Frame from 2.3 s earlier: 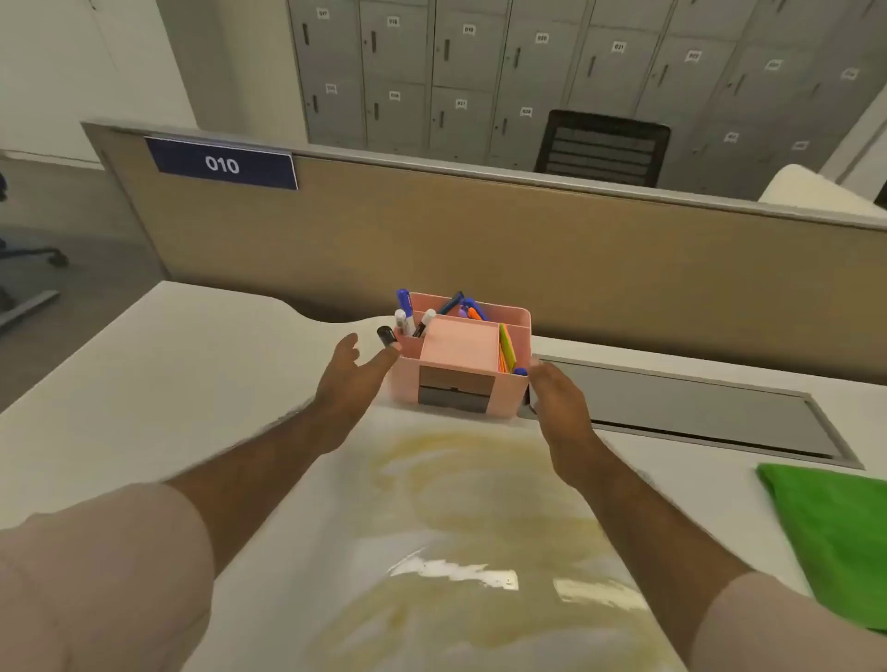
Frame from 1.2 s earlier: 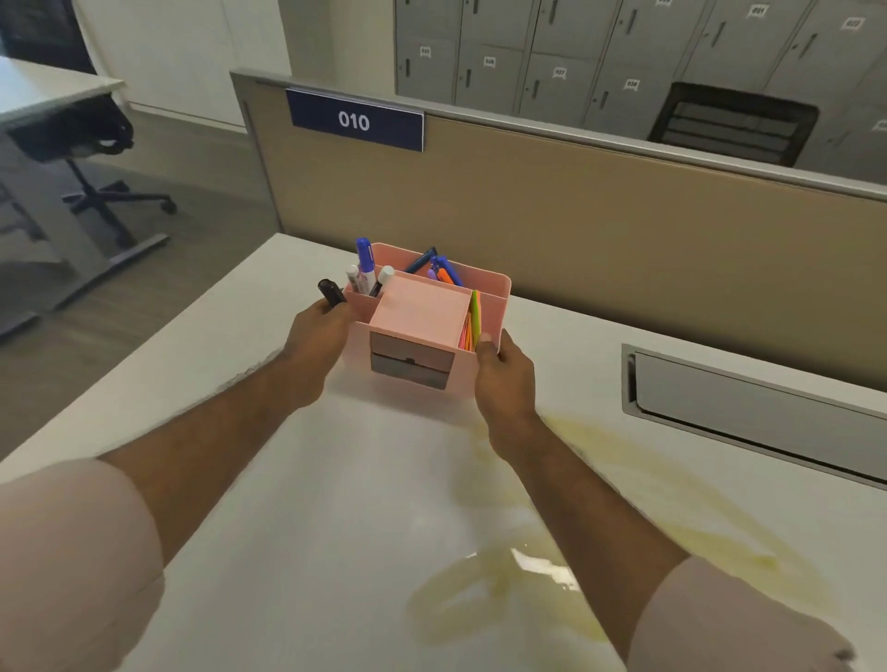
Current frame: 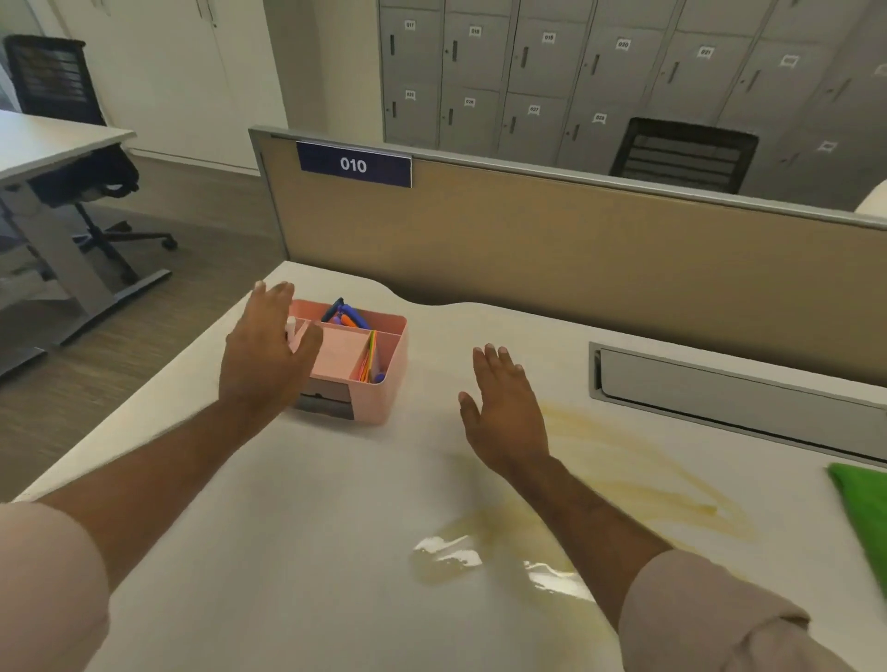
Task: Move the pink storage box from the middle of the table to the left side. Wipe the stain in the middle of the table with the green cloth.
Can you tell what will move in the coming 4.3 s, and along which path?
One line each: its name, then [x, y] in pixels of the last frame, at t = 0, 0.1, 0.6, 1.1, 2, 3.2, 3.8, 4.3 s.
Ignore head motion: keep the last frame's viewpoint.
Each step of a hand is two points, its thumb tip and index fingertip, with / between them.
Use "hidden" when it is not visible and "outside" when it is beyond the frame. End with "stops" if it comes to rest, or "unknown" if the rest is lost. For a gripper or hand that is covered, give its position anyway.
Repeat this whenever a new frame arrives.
green cloth with dark trim: [866, 510] [866, 510] [866, 510] [866, 510] outside [573, 433] [525, 430] [526, 432]
left hand: [324, 324]/[298, 287] [385, 336]/[364, 294] [664, 402]/[621, 341] outside/[857, 448] outside [564, 407]/[552, 378] [515, 409]/[515, 379] [506, 417]/[500, 380]
right hand: [472, 389]/[488, 346] [522, 392]/[536, 346] [830, 478]/[847, 415] outside outside [567, 408]/[568, 382] [500, 425]/[505, 387] [495, 427]/[497, 383]

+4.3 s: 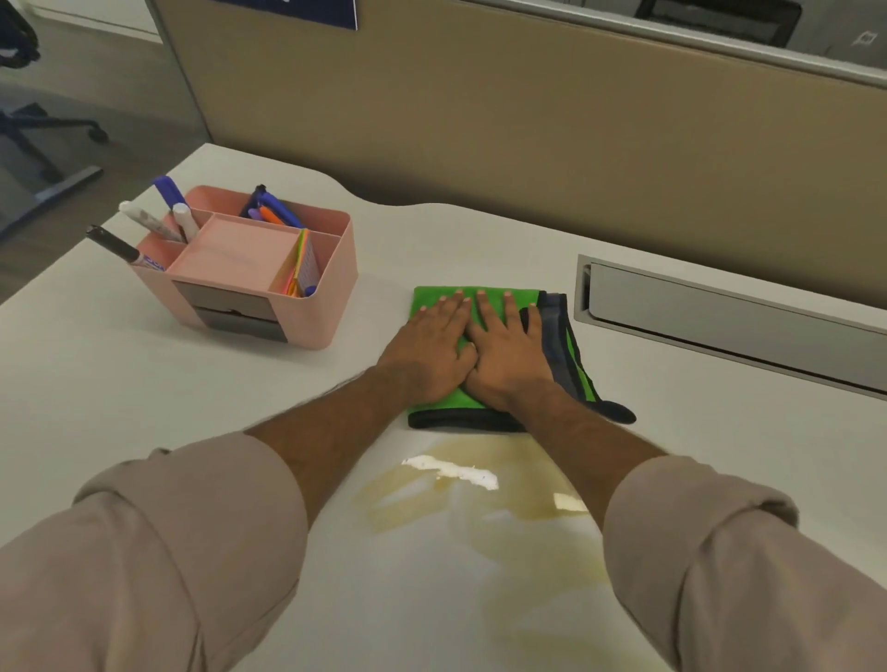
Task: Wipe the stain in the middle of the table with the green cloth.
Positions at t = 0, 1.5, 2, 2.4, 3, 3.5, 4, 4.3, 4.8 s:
green cloth with dark trim: [496, 358] [405, 561] [460, 502] [552, 452] [682, 504] [749, 612] [674, 636] [549, 564] [397, 455]
left hand: [470, 341]/[466, 297] [386, 542]/[394, 452] [449, 469]/[450, 395] [548, 425]/[545, 363] [683, 483]/[669, 404] [741, 586]/[720, 495] [653, 599]/[647, 507] [529, 525]/[525, 444] [391, 435]/[387, 368]
right hand: [457, 353]/[462, 301] [360, 554]/[381, 459] [426, 489]/[437, 412] [517, 439]/[534, 369] [639, 488]/[673, 416] [696, 584]/[746, 509] [627, 609]/[669, 517] [504, 534]/[546, 450] [367, 445]/[401, 369]

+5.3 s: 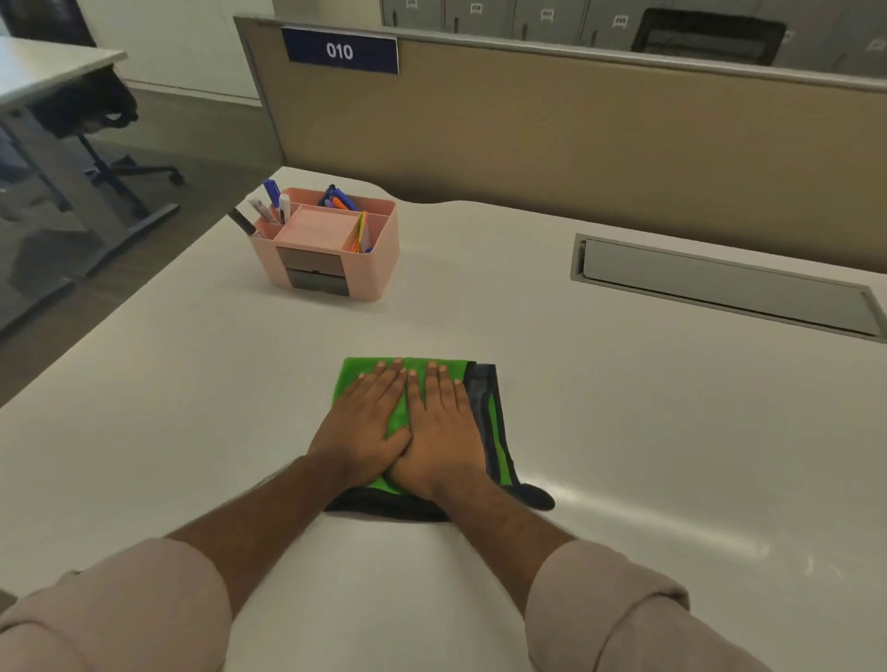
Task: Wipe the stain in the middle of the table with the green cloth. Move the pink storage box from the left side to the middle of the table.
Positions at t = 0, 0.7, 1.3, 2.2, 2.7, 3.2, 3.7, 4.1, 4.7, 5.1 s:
pink storage box with pens: [327, 244] [327, 244] [327, 244] [327, 244] [327, 244] [327, 244] [327, 244] [329, 239] [452, 198] [523, 217]
green cloth with dark trim: [419, 436] [650, 475] [800, 571] [558, 493] [547, 411] [531, 383] stops
left hand: [409, 428]/[406, 371] [645, 453]/[619, 389] [774, 546]/[754, 466] [543, 470]/[534, 401] [540, 397]/[534, 342] [435, 324]/[424, 292] [280, 246]/[251, 249] [273, 231]/[266, 240] [404, 182]/[400, 195] [476, 193]/[473, 205]
right hand: [392, 441]/[418, 371] [616, 466]/[635, 395] [737, 551]/[776, 475] [520, 482]/[547, 407] [522, 406]/[545, 347] [471, 343]/[513, 307] [350, 255]/[380, 240] [357, 241]/[383, 234] [500, 200]/[498, 194] [569, 214]/[558, 218]

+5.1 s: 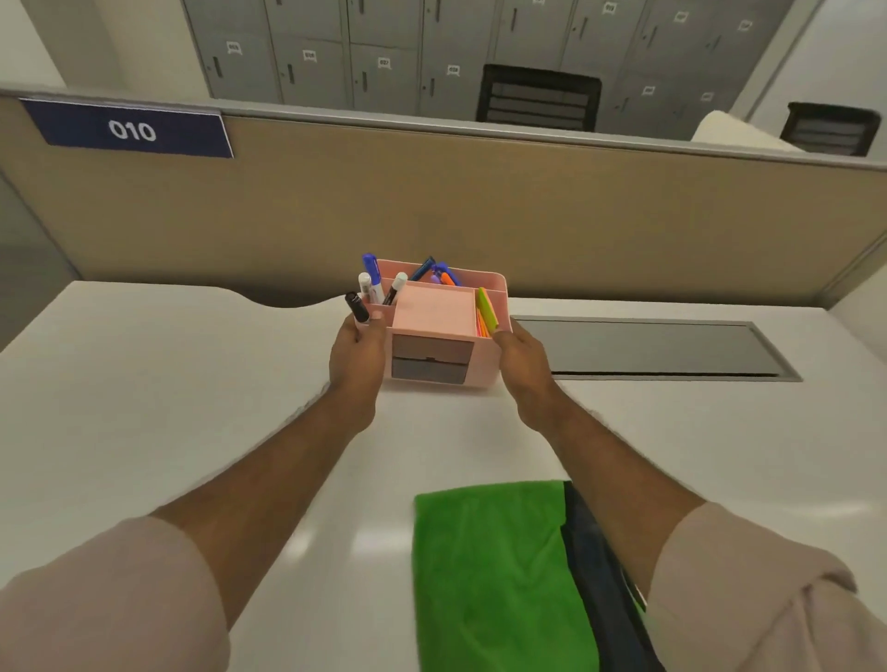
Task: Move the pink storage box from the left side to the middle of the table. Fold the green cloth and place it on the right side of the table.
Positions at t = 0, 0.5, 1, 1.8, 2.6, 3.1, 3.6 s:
green cloth with dark trim: [520, 582] [520, 582] [520, 582] [537, 619] [658, 609] [841, 496] [866, 436]
left hand: [374, 308]/[370, 315] [397, 318]/[387, 319] [417, 358]/[386, 338] [479, 616]/[427, 601] [571, 563]/[566, 596] [767, 457]/[763, 482] [815, 415]/[822, 433]
right hand: [494, 320]/[480, 322] [508, 320]/[492, 319] [516, 359]/[527, 353] [593, 609]/[631, 603] [720, 585]/[729, 609] outside outside

